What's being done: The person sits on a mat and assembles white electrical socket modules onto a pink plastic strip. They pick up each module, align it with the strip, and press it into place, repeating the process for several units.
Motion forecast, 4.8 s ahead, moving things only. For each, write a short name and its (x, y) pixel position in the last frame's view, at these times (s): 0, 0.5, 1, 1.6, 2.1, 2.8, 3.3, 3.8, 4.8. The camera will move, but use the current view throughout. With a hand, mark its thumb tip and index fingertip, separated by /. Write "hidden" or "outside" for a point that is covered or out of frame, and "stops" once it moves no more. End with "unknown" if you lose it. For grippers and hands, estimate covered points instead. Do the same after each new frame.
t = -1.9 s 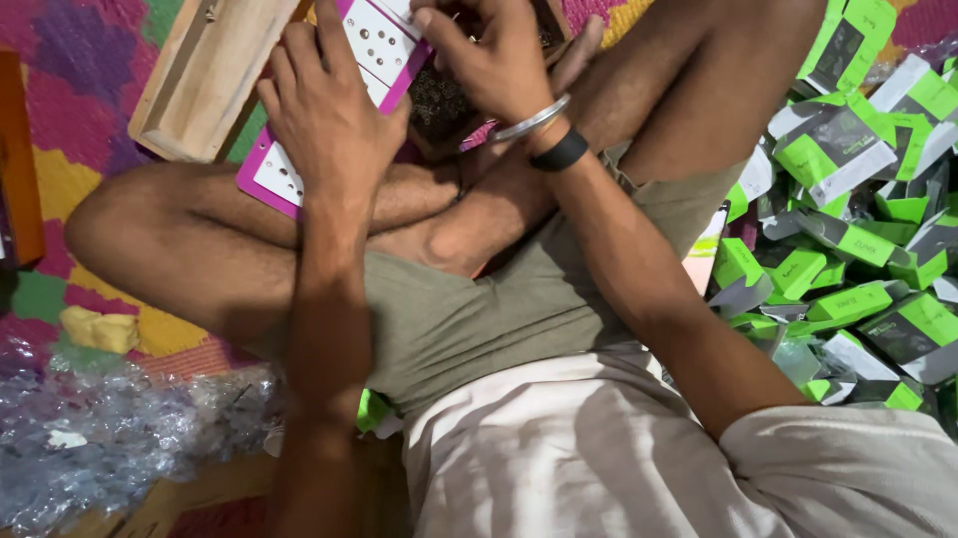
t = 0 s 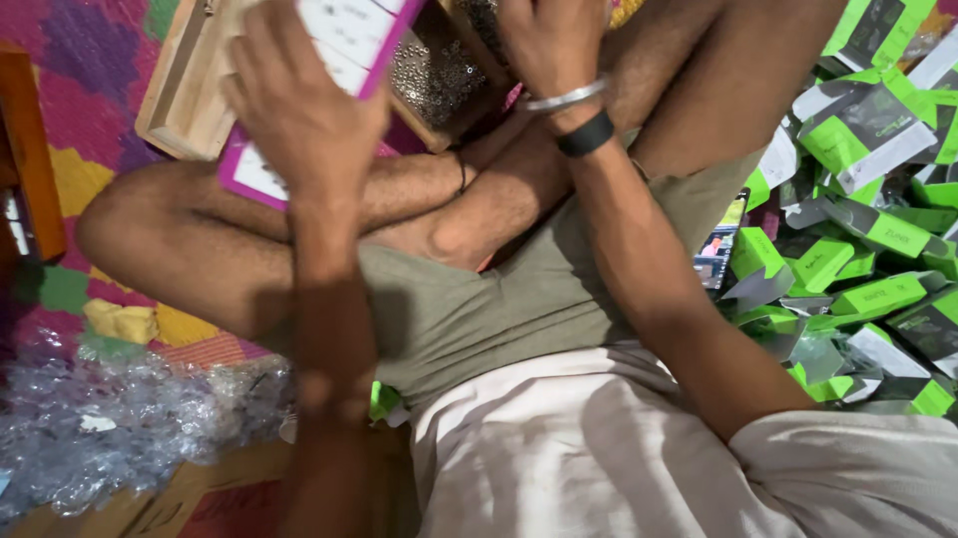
pink plastic socket strip: (326, 63) (334, 78) (325, 68) (356, 74) (363, 66) (390, 59) (328, 91) (323, 103) (329, 106)
left hand: (379, 58)/outside (380, 70)/(289, 8) (379, 69)/outside (396, 110)/outside (401, 100)/outside (424, 111)/outside (356, 90)/outside (295, 98)/(343, 56) (311, 105)/(349, 52)
right hand: outside/(529, 5) (482, 37)/(508, 35) (488, 4)/(499, 7) outside outside outside (436, 64)/(429, 51) (402, 120)/(402, 101) (399, 66)/(395, 58)

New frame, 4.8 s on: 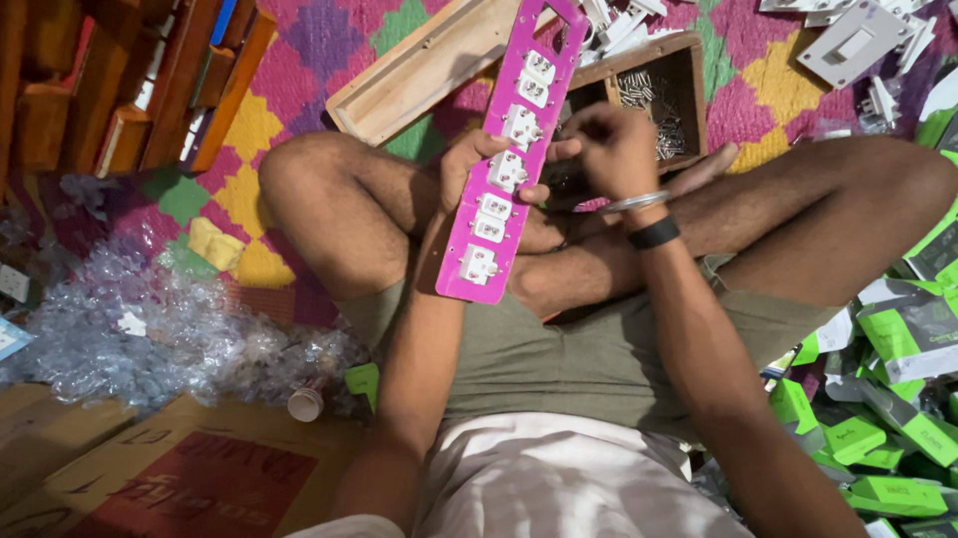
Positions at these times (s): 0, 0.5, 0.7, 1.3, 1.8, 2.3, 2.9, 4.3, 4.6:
left hand: (500, 141)/(546, 113) (520, 149)/(567, 123) (521, 149)/(565, 124) (520, 149)/(561, 135) (502, 138)/(556, 116) (505, 136)/(553, 106) (517, 141)/(555, 118) (518, 145)/(548, 132) (515, 148)/(547, 128)
right hand: (572, 136)/(572, 128) (596, 84)/(589, 93) (596, 85)/(590, 94) (590, 88)/(600, 92) (606, 109)/(585, 99) (572, 168)/(579, 164) (591, 109)/(587, 116) (571, 117)/(573, 107) (568, 118)/(581, 113)

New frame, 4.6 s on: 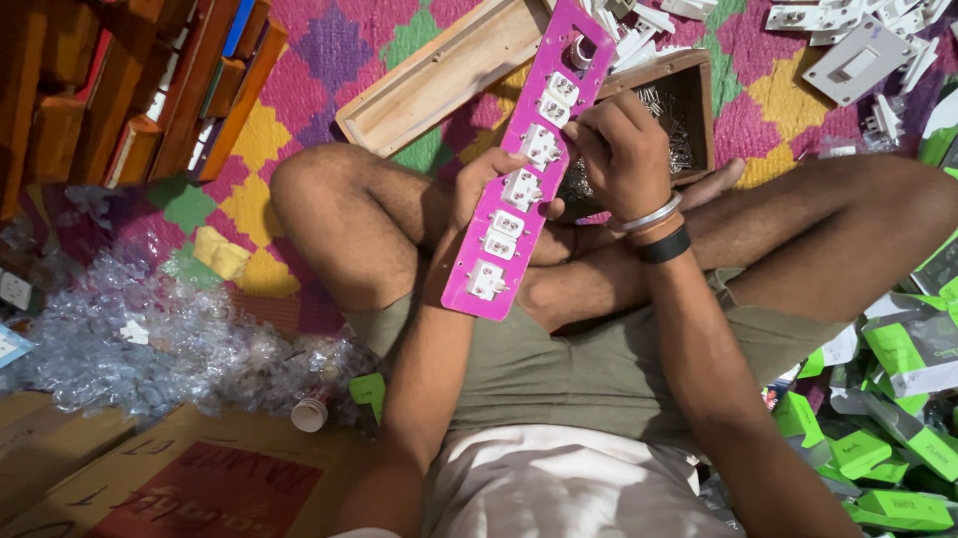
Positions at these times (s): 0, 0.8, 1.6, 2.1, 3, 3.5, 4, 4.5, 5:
pink plastic socket strip: (530, 164) (516, 155) (501, 138) (511, 140) (549, 174) stops
left hand: (518, 156)/(550, 135) (504, 142)/(551, 132) (489, 128)/(531, 105) (505, 135)/(538, 104) (555, 188)/(573, 103) stops
right hand: (571, 126)/(584, 122) (605, 130)/(591, 96) (580, 151)/(579, 146) (577, 165)/(567, 158) (604, 97)/(608, 92) (598, 100)/(609, 97) (599, 104)/(606, 96) stops

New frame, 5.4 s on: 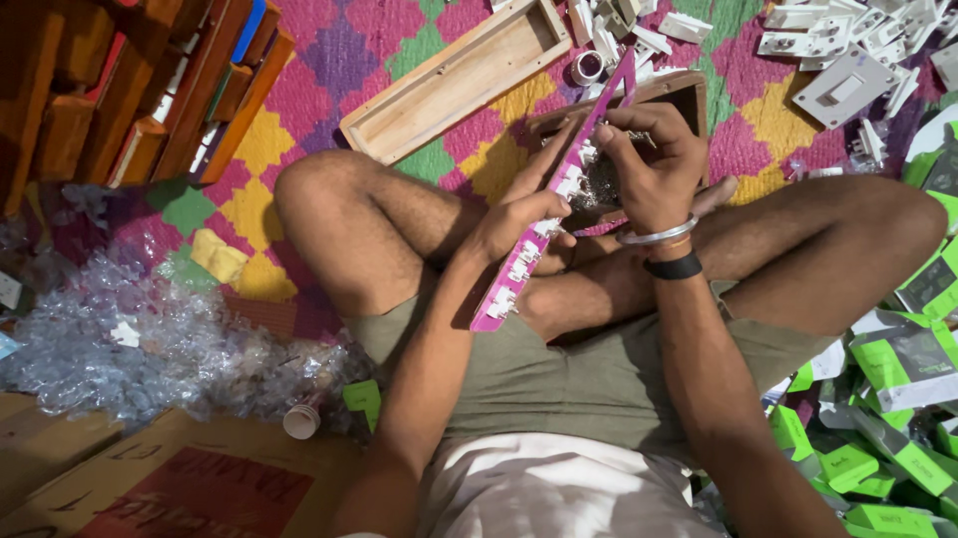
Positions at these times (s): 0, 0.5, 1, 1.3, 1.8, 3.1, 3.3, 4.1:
left hand: (560, 209)/(576, 120) (563, 213)/(580, 119) (563, 213)/(585, 125) (566, 218)/(590, 127) (571, 216)/(593, 130) (548, 175)/(546, 127) (550, 176)/(548, 127) (564, 187)/(563, 139)
right hand: (607, 131)/(614, 119) (606, 127)/(614, 122) (619, 113)/(631, 121) (625, 112)/(640, 122) (624, 117)/(647, 113) (585, 190)/(590, 181) (590, 176)/(595, 166) (603, 144)/(606, 131)

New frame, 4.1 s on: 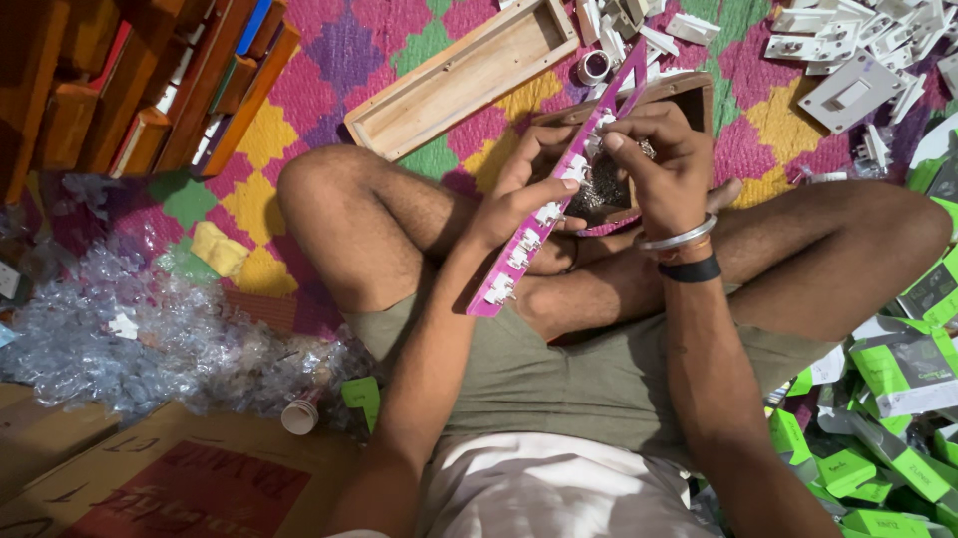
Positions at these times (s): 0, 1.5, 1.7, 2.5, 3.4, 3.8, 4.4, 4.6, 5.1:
pink plastic socket strip: (560, 182) (564, 186) (565, 184) (570, 186) (581, 195) (569, 190) (623, 169) (577, 174) (540, 163)
white socket module: hidden hidden hidden hidden hidden hidden outside (748, 138) (657, 113)
left hand: (571, 184)/(571, 135) (577, 191)/(581, 136) (576, 189)/(576, 134) (583, 195)/(583, 134) (596, 218)/(601, 148) (601, 213)/(576, 134) (626, 223)/(606, 108) (595, 221)/(612, 103) (564, 193)/(571, 88)
right hand: (611, 141)/(614, 128) (605, 128)/(616, 132) (613, 121)/(619, 124) (614, 124)/(639, 120) (666, 110)/(663, 118) (710, 80)/(713, 85) (913, 12)/outside (782, 155)/(798, 135) (698, 157)/(712, 161)

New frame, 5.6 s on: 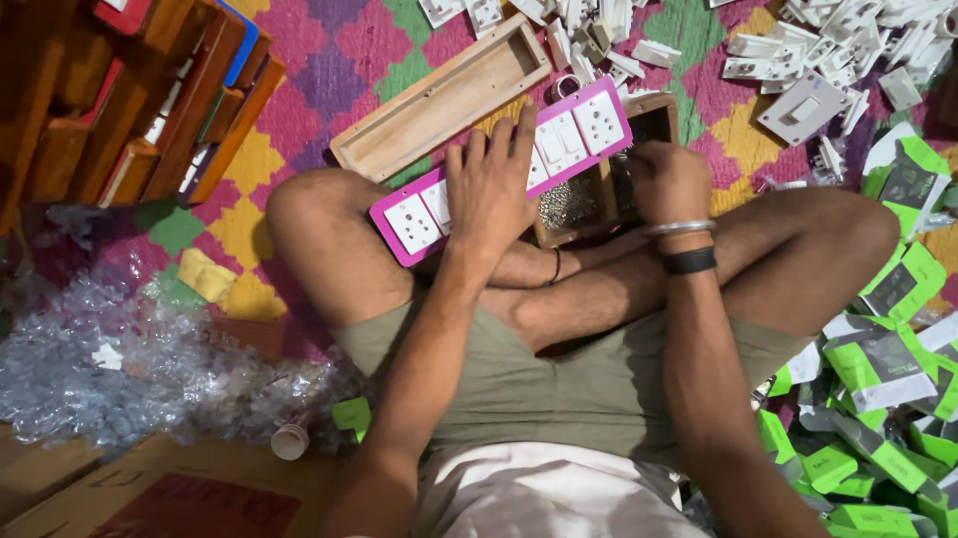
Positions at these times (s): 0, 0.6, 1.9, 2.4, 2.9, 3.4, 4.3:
pink plastic socket strip: (501, 170) (502, 171) (497, 165) (506, 178) (518, 174) (527, 178) (492, 215)
white socket module: (597, 123) (600, 123) (592, 110) (609, 137) (614, 138) (612, 116) (530, 111)
left hand: (524, 193)/(526, 101) (523, 194)/(529, 101) (526, 183)/(511, 95) (530, 207)/(539, 114) (541, 205)/(547, 115) (548, 211)/(589, 131) (476, 189)/(528, 153)
right hand: (634, 160)/(638, 154) (620, 145)/(621, 138) (627, 163)/(632, 155) (633, 125)/(633, 117) (619, 123)/(632, 118) (659, 108)/(642, 109) (550, 205)/(562, 204)

